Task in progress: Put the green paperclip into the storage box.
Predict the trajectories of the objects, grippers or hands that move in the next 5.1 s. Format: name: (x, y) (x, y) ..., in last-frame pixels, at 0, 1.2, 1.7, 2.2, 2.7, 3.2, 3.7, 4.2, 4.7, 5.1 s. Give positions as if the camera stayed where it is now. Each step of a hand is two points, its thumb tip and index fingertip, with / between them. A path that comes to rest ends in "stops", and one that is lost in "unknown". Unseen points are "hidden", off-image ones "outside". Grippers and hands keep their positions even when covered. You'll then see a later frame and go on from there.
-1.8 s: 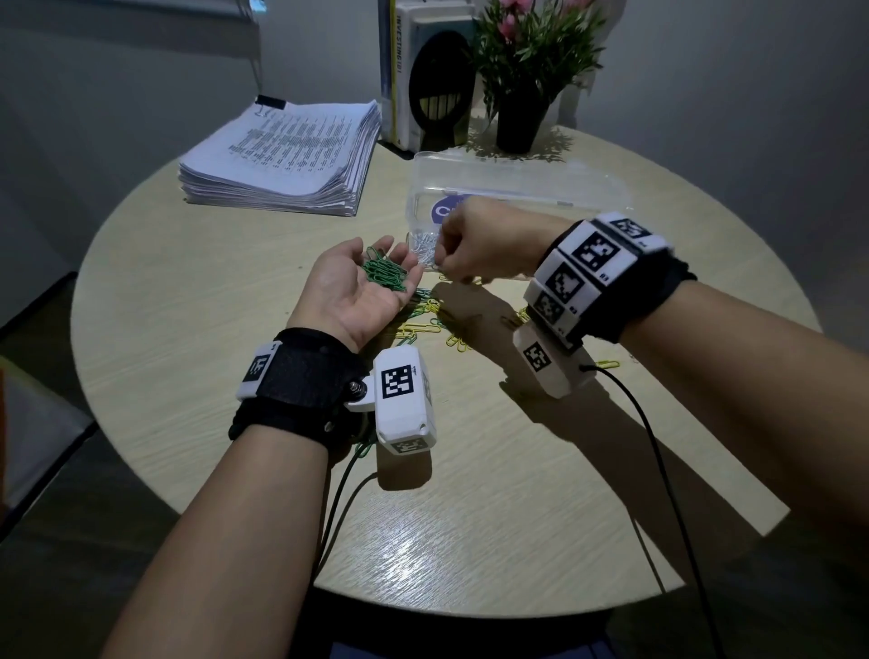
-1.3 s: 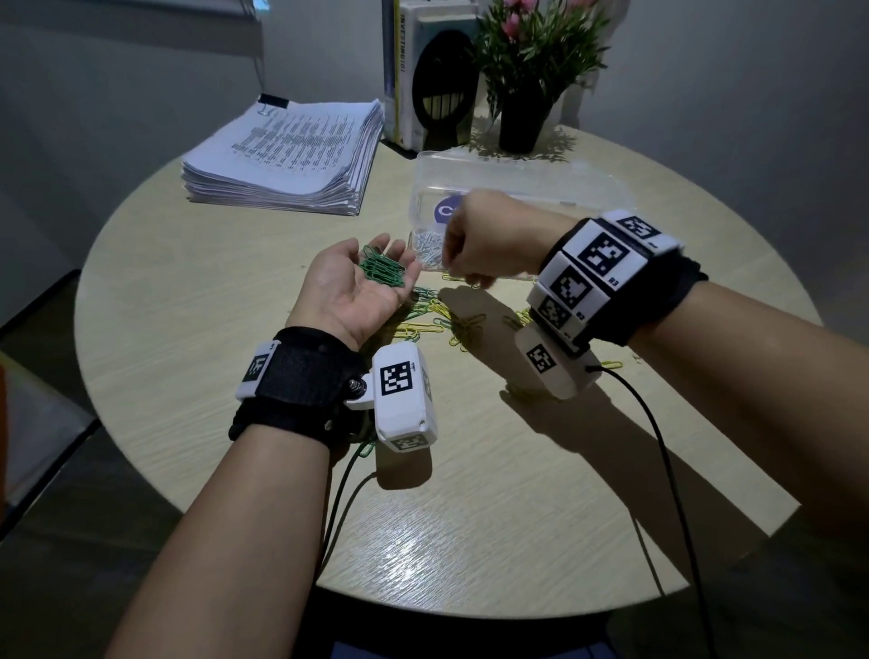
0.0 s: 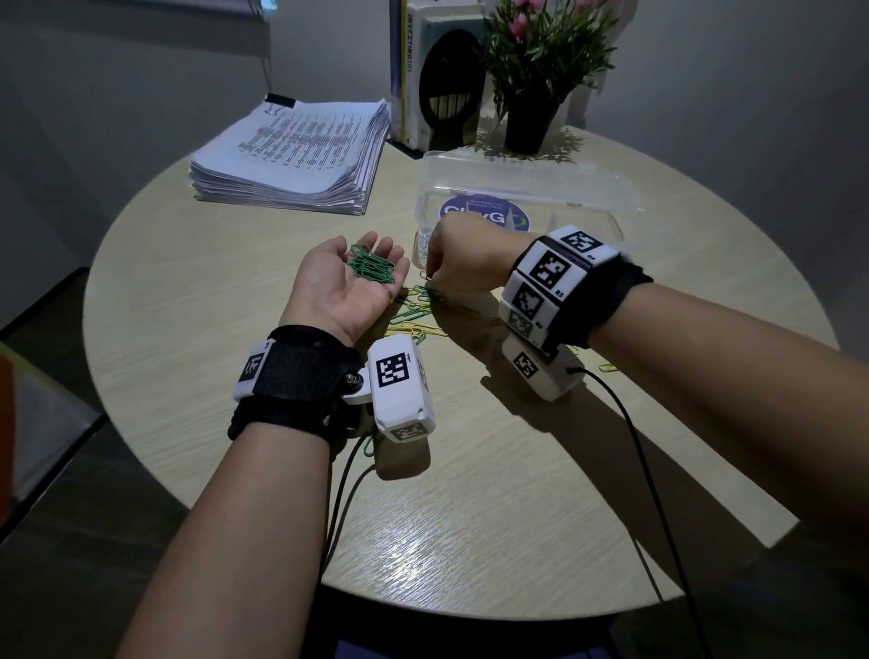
bunch of green paperclips: (371, 265) (377, 264) (375, 266) (374, 265) (351, 260) (367, 266) (340, 259) (337, 258) (326, 269) (328, 269)
green paperclip: hidden (416, 313) (416, 313) (416, 313) (405, 311) (383, 241) hidden hidden hidden hidden
green paperclip: hidden hidden hidden hidden hidden hidden hidden (410, 345) (410, 345) (377, 343)
left hand: (348, 241)/(380, 233) (353, 240)/(387, 232) (352, 241)/(386, 234) (351, 240)/(385, 232) (326, 236)/(359, 228) (343, 240)/(375, 235) (315, 235)/(348, 226) (314, 235)/(345, 226) (302, 244)/(336, 234) (303, 243)/(339, 235)
right hand: (438, 275)/(439, 274) (428, 228)/(425, 238) (471, 293)/(474, 284) (453, 301)/(457, 293) (414, 310)/(401, 305) (396, 247)/(394, 246) (417, 262)/(409, 264) (409, 280)/(411, 277) (410, 304)/(400, 301) (383, 341)/(357, 335)

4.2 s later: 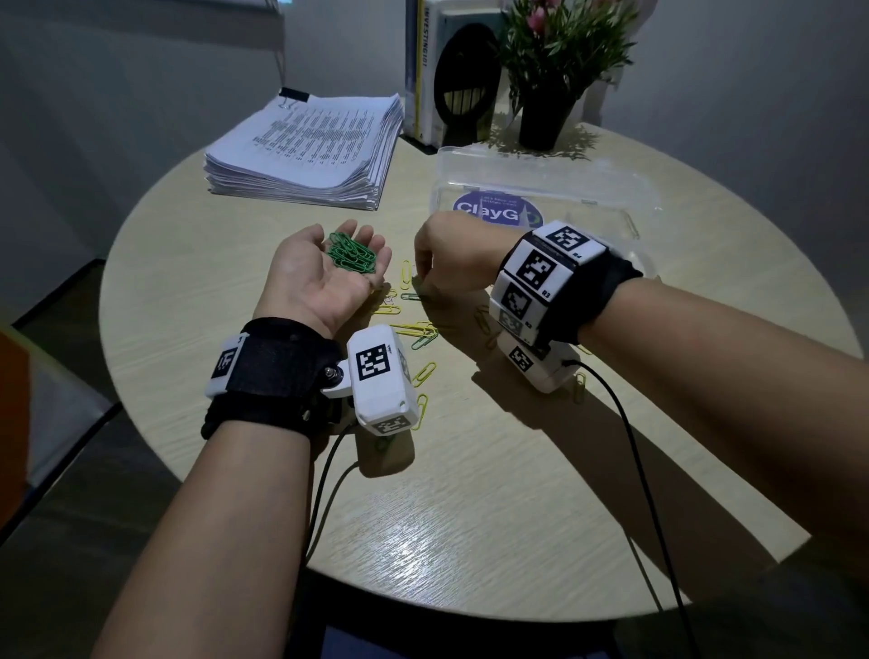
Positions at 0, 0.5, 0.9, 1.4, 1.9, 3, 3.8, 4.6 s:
bunch of green paperclips: (350, 253) (340, 264) (341, 264) (347, 265) (349, 264) (331, 270) (353, 301) (495, 202)
green paperclip: (424, 341) (424, 341) (388, 339) (382, 302) hidden hidden hidden hidden
green paperclip: hidden (403, 413) (403, 413) (403, 413) (403, 413) (403, 413) (392, 310) hidden
left hand: (327, 230)/(359, 221) (316, 238)/(350, 229) (316, 237)/(353, 229) (324, 236)/(356, 232) (327, 240)/(359, 230) (307, 243)/(342, 236) (332, 267)/(367, 262) (507, 179)/(520, 174)
right hand: (422, 277)/(424, 274) (423, 300)/(413, 298) (395, 337)/(369, 331) (386, 300)/(398, 298) (406, 275)/(400, 281) (406, 348)/(405, 341) (405, 309)/(403, 309) (654, 216)/(663, 233)

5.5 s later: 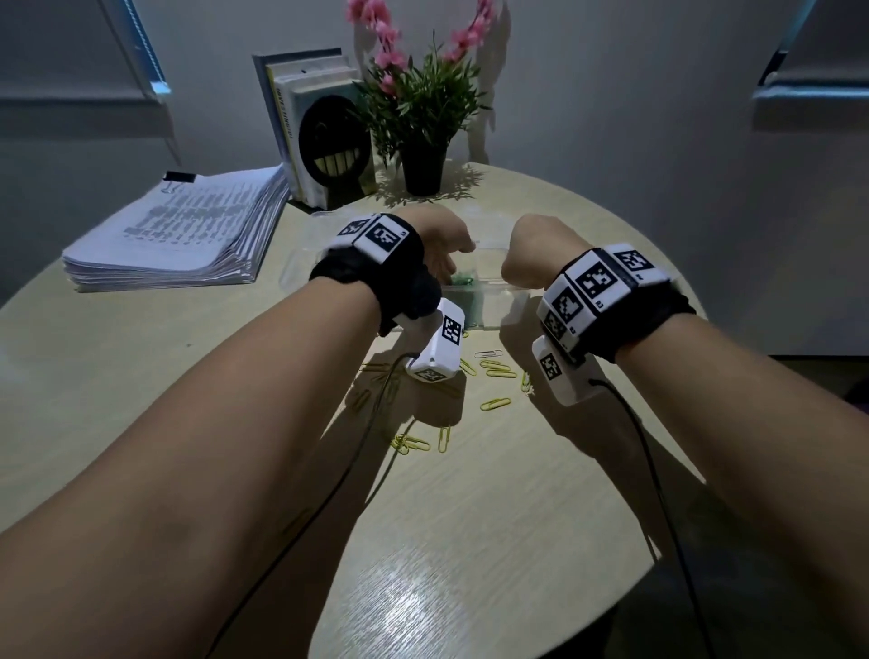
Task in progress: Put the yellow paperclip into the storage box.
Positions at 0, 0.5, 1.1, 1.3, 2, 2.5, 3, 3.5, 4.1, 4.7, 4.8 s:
left hand: (461, 245)/(441, 266) (419, 281)/(405, 281) (406, 290)/(406, 289) (407, 289)/(407, 289) (413, 282)/(411, 283) (400, 262)/(398, 267) (298, 336)/(298, 336) (278, 379)/(295, 354) (272, 337)/(284, 339) (304, 354)/(283, 339) (304, 358)/(284, 342)
right hand: (528, 260)/(526, 267) (475, 252)/(468, 262) (439, 280)/(442, 275) (433, 285)/(437, 284) (452, 263)/(448, 271) (510, 239)/(509, 252) (462, 328)/(455, 341) (426, 339)/(416, 341) (424, 317)/(419, 328) (489, 354)/(497, 349) (488, 352)/(500, 349)

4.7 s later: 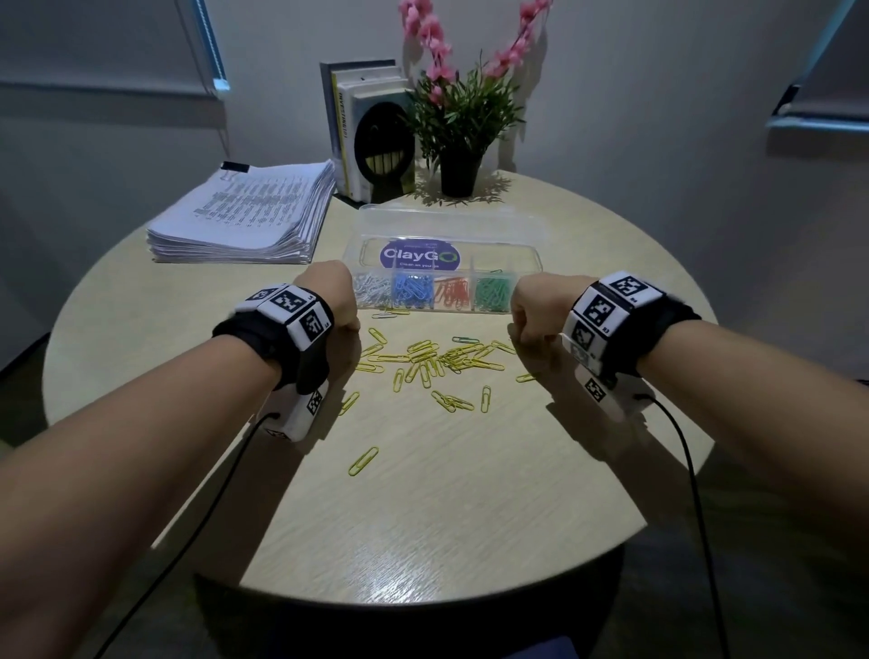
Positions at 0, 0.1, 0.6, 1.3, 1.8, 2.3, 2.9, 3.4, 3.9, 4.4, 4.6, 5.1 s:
left hand: (359, 326)/(341, 312) (360, 329)/(341, 314) (368, 322)/(353, 326) (362, 287)/(364, 289) (379, 256)/(377, 260) (313, 356)/(309, 327) (339, 353)/(340, 344) (345, 365)/(344, 339) (348, 358)/(350, 346) (332, 353)/(323, 356) (325, 351)/(314, 353) (353, 361)/(354, 325)
right hand: (524, 334)/(530, 332) (523, 333)/(532, 332) (462, 275)/(459, 285) (406, 250)/(399, 259) (392, 304)/(385, 302) (376, 255)/(386, 263) (478, 312)/(480, 312) (473, 334)/(469, 333) (499, 244)/(496, 252) (357, 342)/(374, 333) (363, 341)/(368, 325) (394, 244)/(395, 248)

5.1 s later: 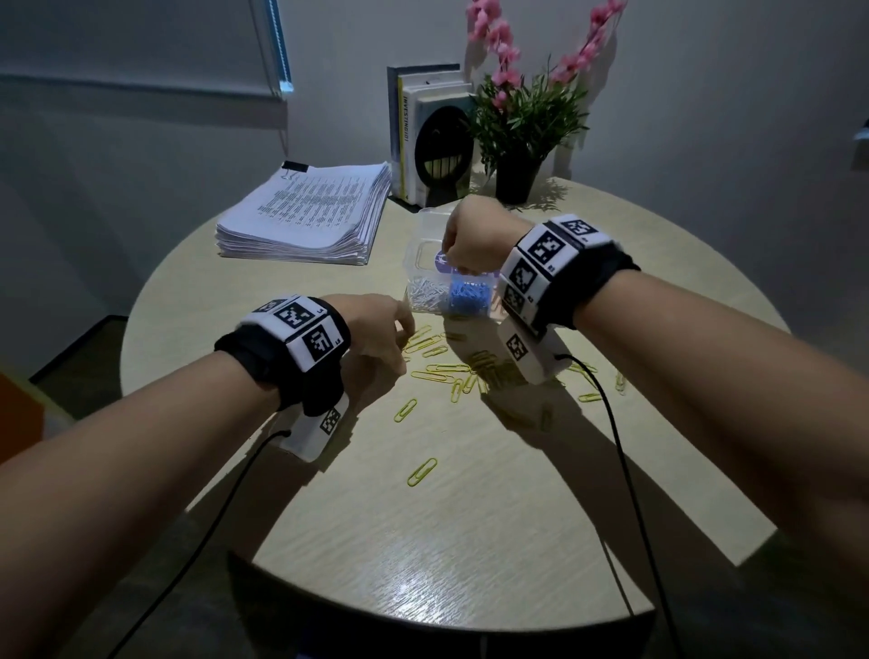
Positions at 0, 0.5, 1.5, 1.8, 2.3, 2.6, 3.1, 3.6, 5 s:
bunch of yellow paperclips: (468, 372) (468, 372) (470, 384) (481, 382) (478, 387) (505, 393) stops
left hand: (409, 367)/(411, 330) (414, 376)/(412, 341) (441, 404)/(450, 356) (417, 489)/(403, 401) (458, 403)/(440, 372) (454, 391)/(453, 354) (477, 394)/(491, 368) (503, 369)/(507, 350) (470, 281)/(469, 292)
right hand: (459, 251)/(457, 254) (618, 387)/(619, 371) (505, 347)/(488, 349) (545, 399)/(538, 355) (496, 407)/(484, 352) (541, 367)/(536, 363) (525, 372)/(523, 371) (523, 381)/(522, 375) (528, 380)/(524, 375)

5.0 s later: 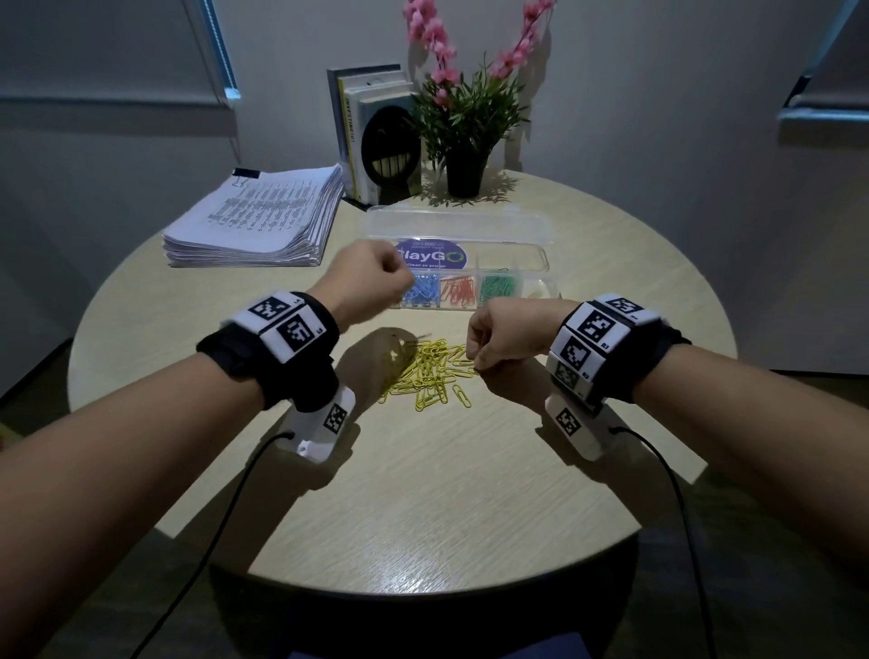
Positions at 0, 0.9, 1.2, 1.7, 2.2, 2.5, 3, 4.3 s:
bunch of yellow paperclips: (432, 370) (426, 368) (415, 365) (404, 356) (472, 261) (521, 208) (529, 232) (540, 291)
left hand: (411, 272)/(409, 283) (404, 392)/(400, 347) (387, 375)/(398, 334) (373, 340)/(376, 321) (444, 384)/(425, 345) (484, 393)/(473, 357) (477, 369)/(477, 361) (469, 401)/(474, 393)
right hand: (474, 363)/(470, 359) (449, 388)/(438, 332) (407, 402)/(406, 324) (405, 356)/(422, 349) (467, 257)/(487, 279) (516, 204)/(528, 227) (525, 232)/(539, 243) (508, 372)/(498, 367)

